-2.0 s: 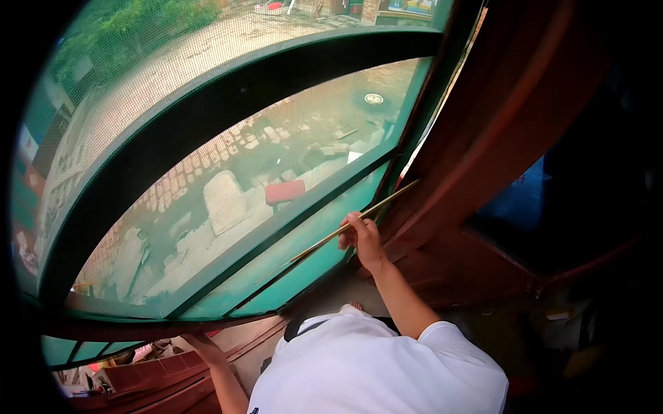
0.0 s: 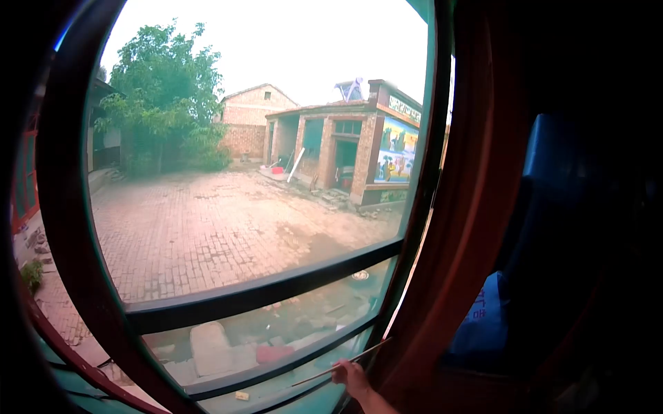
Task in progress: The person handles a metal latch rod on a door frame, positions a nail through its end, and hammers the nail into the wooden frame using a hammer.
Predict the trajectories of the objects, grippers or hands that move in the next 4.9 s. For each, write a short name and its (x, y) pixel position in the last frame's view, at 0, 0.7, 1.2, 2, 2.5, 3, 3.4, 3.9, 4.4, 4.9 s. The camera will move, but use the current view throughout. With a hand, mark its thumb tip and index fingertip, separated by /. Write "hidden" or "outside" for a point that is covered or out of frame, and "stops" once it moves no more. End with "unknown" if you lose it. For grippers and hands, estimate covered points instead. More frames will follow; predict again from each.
long brass-coloured metal latch rod: (343, 363) (341, 366) (336, 381) (333, 388) (333, 387) (338, 386) (353, 369) (354, 353) (355, 347) (348, 352)
green mesh screen door with wooden frame: (285, 310) (267, 368) (265, 365) (269, 368) (267, 368) (272, 367) (278, 362) (280, 362) (286, 359) (279, 366)
left hand: outside outside outside outside outside outside outside outside outside outside/(173, 407)
right hand: (342, 360)/(334, 367) (342, 361)/(334, 368) (338, 376)/(333, 382) (336, 382)/(331, 388) (336, 382)/(332, 386) (337, 383)/(333, 388) (353, 363)/(347, 372) (355, 346)/(348, 354) stops

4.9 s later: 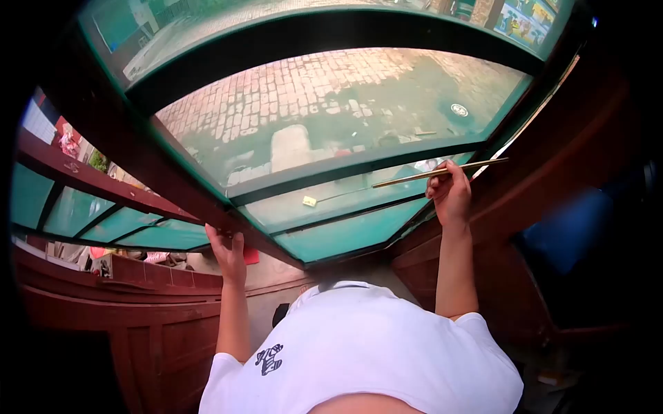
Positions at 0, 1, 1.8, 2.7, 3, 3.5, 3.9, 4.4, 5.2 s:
long brass-coloured metal latch rod: (440, 172) (445, 165) (439, 165) (428, 158) (429, 148) (425, 127) (419, 155) (400, 241) (423, 315)
green mesh screen door with wooden frame: (352, 166) (376, 160) (367, 159) (348, 142) (359, 130) (364, 111) (366, 109) (412, 117) (412, 117)
left hand: (239, 232)/(214, 214) (233, 212)/(196, 212) (222, 214)/(198, 208) (226, 173)/(221, 168) (233, 145)/(229, 140) (247, 110)/(246, 106) (239, 105)/(239, 100) (378, 233)/(386, 224) (422, 315)/(421, 313)
right hand: (451, 162)/(442, 168) (449, 155)/(436, 163) (448, 155)/(436, 163) (443, 151)/(431, 155) (442, 141)/(429, 144) (437, 123)/(424, 125) (417, 148)/(404, 154) (383, 241)/(379, 247) (388, 409)/(387, 408)

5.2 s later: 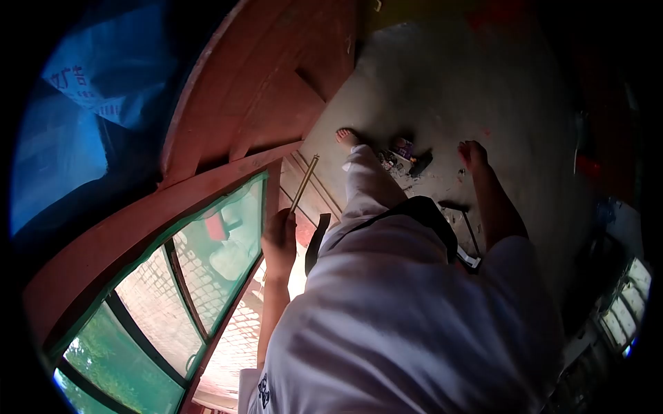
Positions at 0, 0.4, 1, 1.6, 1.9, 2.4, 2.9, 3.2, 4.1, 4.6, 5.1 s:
long brass-coloured metal latch rod: (291, 212) (310, 258) (354, 285) (413, 253) (387, 236) (367, 206) (366, 190) (357, 186) (359, 170) (363, 180) (372, 206)
left hand: (289, 219)/(290, 214) (311, 259)/(314, 256) (355, 284)/(356, 280) (412, 256)/(411, 254) (388, 227)/(390, 229) (374, 195)/(372, 197) (370, 184)/(368, 187) (361, 180)/(360, 183) (360, 163)/(358, 168) (364, 172)/(365, 172) (373, 199)/(375, 199)
right hand: (464, 141)/(462, 142) (435, 242)/(433, 244) (445, 234)/(444, 236) (455, 241)/(452, 242) (427, 245)/(427, 246) (418, 244)/(420, 242) (421, 241)/(422, 239) (421, 243)/(421, 242) (423, 233)/(423, 233) (422, 236)/(422, 235) (418, 240)/(418, 239)

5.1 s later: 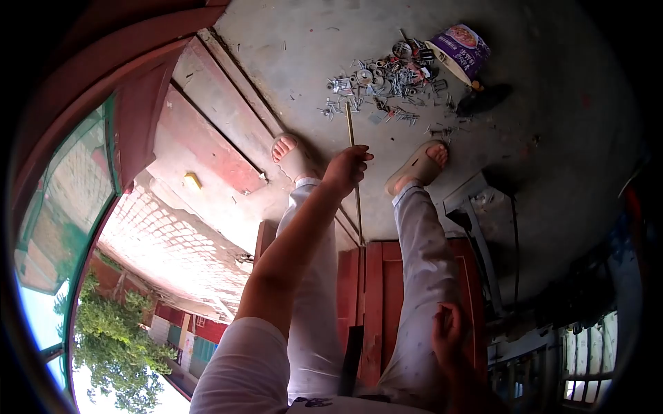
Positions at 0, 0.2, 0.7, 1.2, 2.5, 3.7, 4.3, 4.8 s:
long brass-coloured metal latch rod: (354, 166) (351, 177) (336, 348) hidden hidden hidden hidden hidden
left hand: (360, 150)/(366, 147) (362, 164)/(367, 163) (372, 361)/(379, 352) unknown
right hand: (441, 309)/(442, 305) (436, 311)/(436, 307) (421, 337)/(419, 328) unknown

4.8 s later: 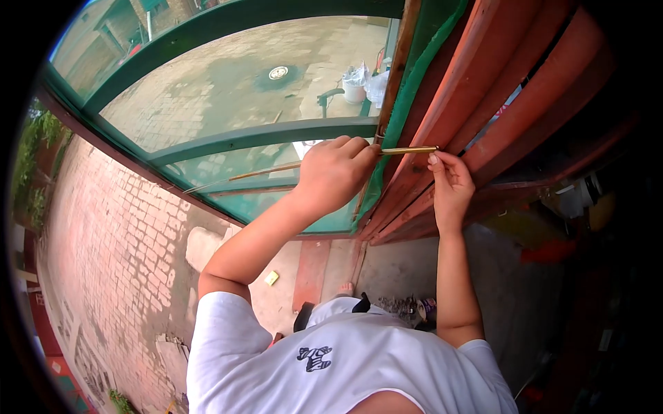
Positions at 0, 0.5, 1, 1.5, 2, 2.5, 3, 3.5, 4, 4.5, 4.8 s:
long brass-coloured metal latch rod: (331, 158) (325, 143) (323, 141) (328, 141) (332, 141) (337, 144) (348, 150) (349, 156) (351, 163) (352, 165) (352, 171)
left hand: (369, 158)/(376, 152) (360, 155)/(368, 143) (358, 152)/(367, 139) (358, 151)/(368, 139) (362, 152)/(369, 141) (367, 151)/(377, 140) (373, 154)/(380, 143) (376, 156)/(381, 148) (375, 162)/(383, 153) (375, 166)/(383, 158) (373, 170)/(382, 161)
right hand: (434, 160)/(436, 153) (432, 159)/(433, 154) (432, 158)/(432, 153) (431, 159)/(432, 153) (431, 159)/(432, 153) (431, 161)/(434, 156) (434, 161)/(438, 157) (439, 161)/(441, 158) (438, 161)/(440, 158) (437, 167)/(442, 165) (437, 173)/(443, 173)

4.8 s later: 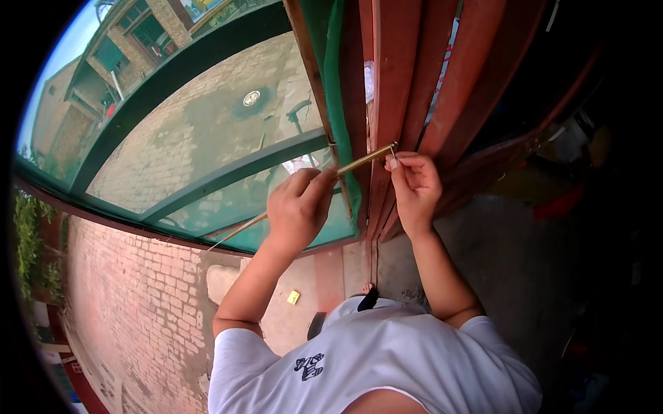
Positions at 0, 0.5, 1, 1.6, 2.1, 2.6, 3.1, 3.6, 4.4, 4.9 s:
long brass-coloured metal latch rod: (306, 189) (300, 197) (306, 196) (308, 186) (307, 175) (317, 177) (309, 175) (307, 168) (313, 162) (313, 162)
small metal nail: (393, 152) (395, 170) (390, 157) (388, 147) stops
left hand: (327, 182)/(331, 171) (313, 194)/(318, 182) (321, 191)/(327, 180) (327, 180)/(332, 169) (326, 171)/(333, 159) (346, 167)/(358, 147) (366, 157)/(379, 138) (377, 149)/(374, 140) (387, 147)/(377, 142) (385, 146)/(376, 140)
right hand: (395, 165)/(400, 164) (394, 184)/(403, 180) (389, 171)/(396, 168) (387, 160)/(393, 155) (389, 150)/(394, 145) (389, 150)/(393, 143) (391, 150)/(394, 142) (394, 150)/(393, 144) (390, 151)/(389, 151) (390, 152)/(388, 149)

